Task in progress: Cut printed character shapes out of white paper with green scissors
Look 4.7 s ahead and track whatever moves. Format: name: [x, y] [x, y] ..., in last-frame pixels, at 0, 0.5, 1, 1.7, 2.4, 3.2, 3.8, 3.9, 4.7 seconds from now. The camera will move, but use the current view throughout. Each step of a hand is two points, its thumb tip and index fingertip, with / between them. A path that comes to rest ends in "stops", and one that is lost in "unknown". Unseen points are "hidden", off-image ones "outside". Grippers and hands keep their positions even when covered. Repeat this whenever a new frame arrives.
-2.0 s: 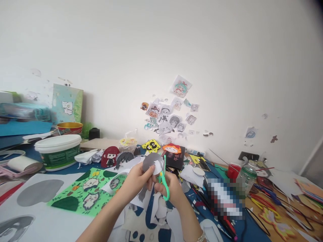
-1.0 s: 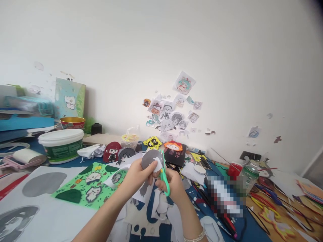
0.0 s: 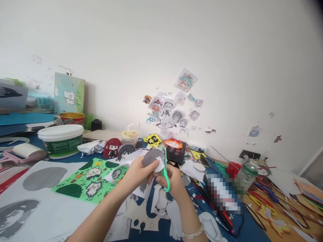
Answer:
gray-haired character paper cutout: [153, 160] [155, 161] [157, 161] [160, 162] [155, 160] [153, 161] [152, 161] stops
left hand: [160, 161]/[155, 172] [160, 162]/[155, 172] [162, 162]/[153, 179] [163, 163]/[157, 178] [159, 158]/[156, 166] [158, 159]/[157, 164] [157, 161]/[154, 167] stops
right hand: [156, 179]/[156, 173] [157, 177]/[156, 172] [159, 174]/[157, 174] [163, 173]/[156, 169] [158, 177]/[157, 174] [157, 178]/[157, 175] [157, 178]/[156, 176] [157, 178]/[156, 176] [154, 179]/[156, 177]

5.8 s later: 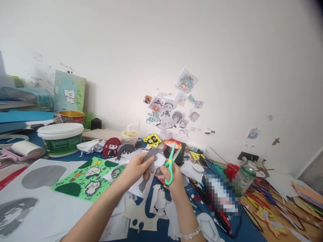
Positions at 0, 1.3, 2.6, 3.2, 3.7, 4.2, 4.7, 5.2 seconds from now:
green scissors: [170, 163] [162, 168] [158, 173] [157, 174] [158, 174] [158, 173] stops
right hand: [160, 166]/[161, 163] [155, 173]/[153, 172] [147, 183]/[151, 181] [147, 186]/[151, 181] [148, 184]/[152, 181] [149, 183]/[152, 180] [152, 178]/[153, 175] [150, 183]/[152, 177]

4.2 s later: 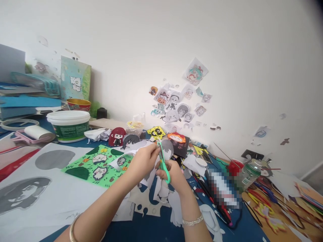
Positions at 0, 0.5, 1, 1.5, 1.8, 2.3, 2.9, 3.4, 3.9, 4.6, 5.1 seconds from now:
left hand: [159, 150]/[153, 157] [160, 149]/[156, 156] [158, 150]/[154, 157] [159, 150]/[154, 157] [160, 150]/[154, 157] [163, 151]/[156, 159] [163, 151]/[160, 160] [164, 151]/[158, 158] [164, 152]/[160, 160] [162, 151]/[157, 159] [162, 151]/[156, 161]
right hand: [154, 173]/[156, 170] [157, 168]/[158, 165] [155, 172]/[156, 167] [155, 172]/[157, 169] [156, 171]/[157, 168] [157, 171]/[158, 169] [157, 171]/[158, 167] [161, 170]/[159, 168] [161, 168]/[160, 165] [157, 172]/[158, 167] [156, 174]/[157, 167]

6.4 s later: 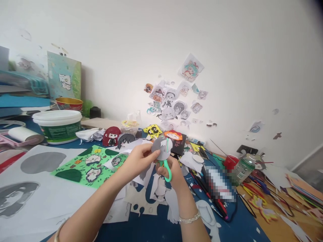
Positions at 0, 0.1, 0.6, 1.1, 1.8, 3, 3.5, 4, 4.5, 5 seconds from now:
gray-haired character paper cutout: [162, 148] [162, 147] [162, 148] [163, 148] [163, 149] [159, 149] [158, 150] [158, 150] [155, 151] [158, 146]
left hand: [160, 151]/[157, 158] [161, 152]/[159, 159] [162, 153]/[160, 161] [163, 152]/[160, 163] [162, 152]/[157, 165] [159, 149]/[151, 158] [160, 149]/[153, 159] [159, 150]/[152, 159] [157, 150]/[152, 160] [159, 149]/[157, 155]

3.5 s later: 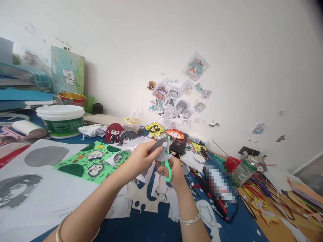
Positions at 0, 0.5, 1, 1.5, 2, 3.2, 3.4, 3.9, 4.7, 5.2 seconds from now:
left hand: [163, 147]/[155, 157] [162, 148]/[155, 157] [161, 148]/[154, 158] [162, 147]/[160, 153] [160, 143]/[156, 146] [160, 143]/[156, 147] [158, 145]/[154, 152] [159, 146]/[153, 154] [159, 148]/[154, 156] [162, 151]/[158, 158]
right hand: [159, 169]/[158, 164] [158, 168]/[158, 164] [156, 168]/[158, 165] [158, 162]/[158, 161] [155, 168]/[156, 165] [151, 170]/[156, 166] [152, 170]/[155, 164] [152, 169]/[155, 166] [154, 168]/[155, 162] [157, 167]/[157, 161]

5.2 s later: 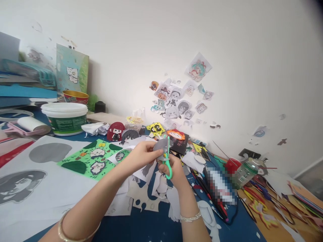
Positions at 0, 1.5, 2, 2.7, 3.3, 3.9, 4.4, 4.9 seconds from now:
left hand: [164, 150]/[160, 158] [164, 147]/[158, 155] [162, 146]/[156, 154] [164, 149]/[160, 155] [162, 145]/[158, 148] [162, 145]/[157, 150] [163, 147]/[160, 153] [162, 148]/[156, 156]
right hand: [159, 166]/[158, 161] [161, 164]/[160, 163] [156, 168]/[156, 163] [157, 165]/[157, 159] [151, 172]/[156, 166] [151, 173]/[155, 166] [155, 166]/[159, 161] [156, 168]/[159, 162]

